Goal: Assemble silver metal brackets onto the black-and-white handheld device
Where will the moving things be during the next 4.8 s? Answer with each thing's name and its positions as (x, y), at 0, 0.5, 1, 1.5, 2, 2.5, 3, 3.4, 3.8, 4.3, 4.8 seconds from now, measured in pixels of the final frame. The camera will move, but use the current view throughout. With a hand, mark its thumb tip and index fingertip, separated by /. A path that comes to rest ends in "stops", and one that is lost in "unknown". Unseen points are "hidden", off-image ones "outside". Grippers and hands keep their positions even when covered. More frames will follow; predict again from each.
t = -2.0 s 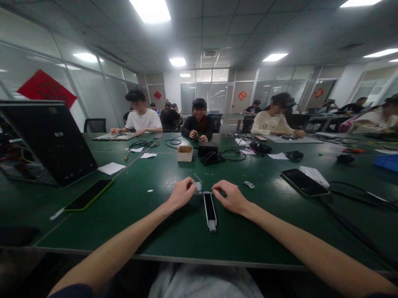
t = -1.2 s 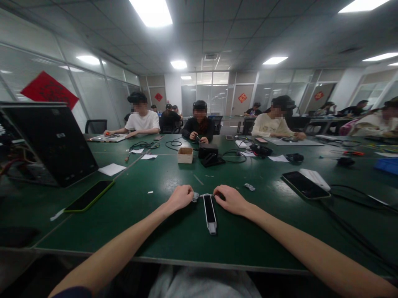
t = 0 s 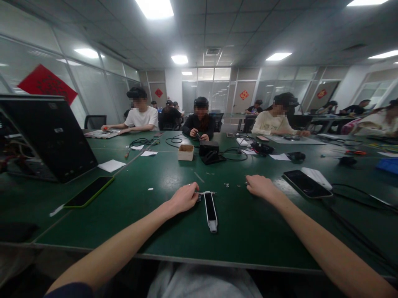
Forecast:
silver metal bracket: (247, 183) (227, 177) (216, 194) (217, 194) (217, 196) stops
right hand: (249, 184)/(249, 185) (230, 182)/(228, 183) (219, 196)/(215, 196) (216, 196)/(213, 195) (218, 194)/(215, 192) (222, 189)/(220, 189) (229, 186)/(225, 185) (228, 186)/(224, 187) (227, 184)/(226, 186) (218, 191)/(217, 194) (218, 195)/(216, 194)

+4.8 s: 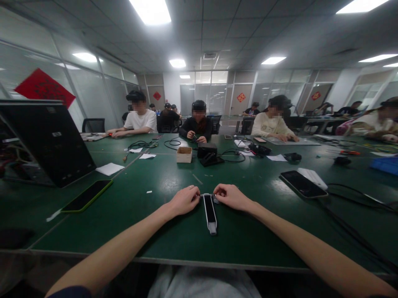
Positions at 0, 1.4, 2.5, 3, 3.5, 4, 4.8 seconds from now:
right hand: (216, 196)/(214, 196) (230, 184)/(228, 184) (228, 192)/(228, 193) (218, 201)/(215, 203) (213, 199)/(210, 198) (209, 193)/(209, 191) (219, 194)/(218, 195)

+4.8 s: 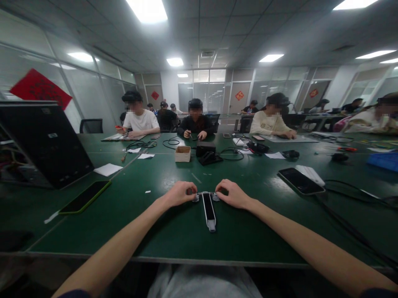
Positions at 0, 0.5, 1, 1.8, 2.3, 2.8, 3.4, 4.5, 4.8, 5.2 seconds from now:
right hand: (217, 193)/(217, 193) (214, 194)/(215, 195) (215, 195)/(215, 196) (219, 189)/(218, 188) (224, 188)/(221, 186) (216, 195)/(214, 195) stops

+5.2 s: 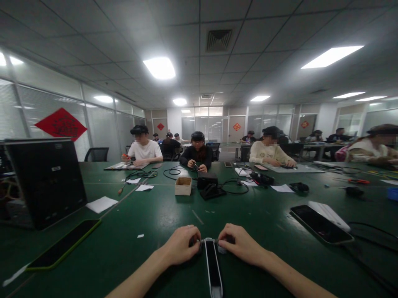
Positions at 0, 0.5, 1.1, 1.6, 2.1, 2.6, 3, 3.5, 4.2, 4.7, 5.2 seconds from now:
left hand: (198, 244)/(200, 243) (199, 244)/(201, 243) (200, 244)/(201, 244) (200, 244)/(202, 243) (200, 244)/(201, 243) (200, 244)/(201, 243) (200, 244)/(202, 242) (199, 242)/(201, 241) (199, 237)/(201, 235) (212, 246)/(211, 242) (197, 240)/(197, 238)
right hand: (220, 242)/(219, 244) (221, 244)/(220, 242) (220, 239)/(219, 244) (221, 242)/(220, 243) (221, 239)/(221, 243) (222, 231)/(222, 242) (223, 229)/(222, 241) (234, 231)/(228, 228) (231, 228)/(227, 227) (213, 240)/(210, 237) (222, 234)/(220, 233)

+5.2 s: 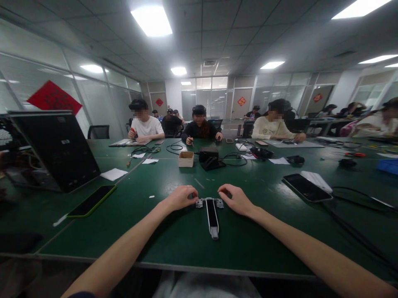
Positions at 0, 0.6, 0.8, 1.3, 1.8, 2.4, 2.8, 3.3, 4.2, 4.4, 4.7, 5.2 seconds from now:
black-and-white handheld device: (212, 217) (212, 217) (212, 217) (212, 217) (212, 217) (212, 217) (212, 217) (212, 217) (212, 218) (213, 220) (229, 201) (265, 181)
silver metal bracket: (200, 204) (200, 204) (200, 203) (200, 203) (200, 203) (200, 203) (200, 204) (200, 204) (200, 204) (200, 204) (213, 189) (252, 174)
right hand: (219, 194)/(218, 194) (218, 200)/(217, 201) (218, 200)/(217, 201) (217, 200)/(217, 201) (218, 200)/(217, 201) (218, 200)/(217, 201) (218, 200)/(217, 202) (218, 200)/(217, 202) (210, 209)/(207, 205) (206, 216)/(206, 215) (222, 196)/(222, 196) (262, 177)/(260, 178)

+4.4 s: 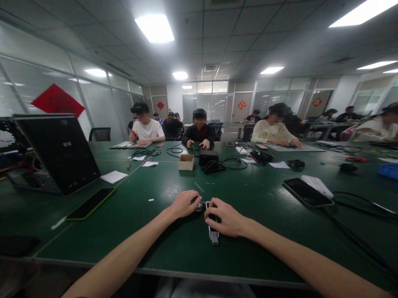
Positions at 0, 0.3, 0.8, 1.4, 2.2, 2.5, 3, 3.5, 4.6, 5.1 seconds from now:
black-and-white handheld device: (213, 224) (228, 205) (265, 185) hidden hidden hidden hidden hidden (271, 182) (270, 183)
silver metal bracket: (200, 208) (213, 193) (253, 178) (253, 176) (255, 176) stops
left hand: (201, 197)/(198, 203) (201, 198)/(199, 203) (201, 202)/(200, 206) (202, 204)/(200, 207) stops
right hand: (206, 221)/(206, 220) (222, 200)/(222, 200) (262, 181)/(260, 182) (259, 177)/(255, 172) (260, 176)/(256, 173) (260, 176)/(256, 172) (260, 178)/(255, 174) (261, 178)/(256, 172) (262, 175)/(268, 171) (262, 175)/(268, 170)

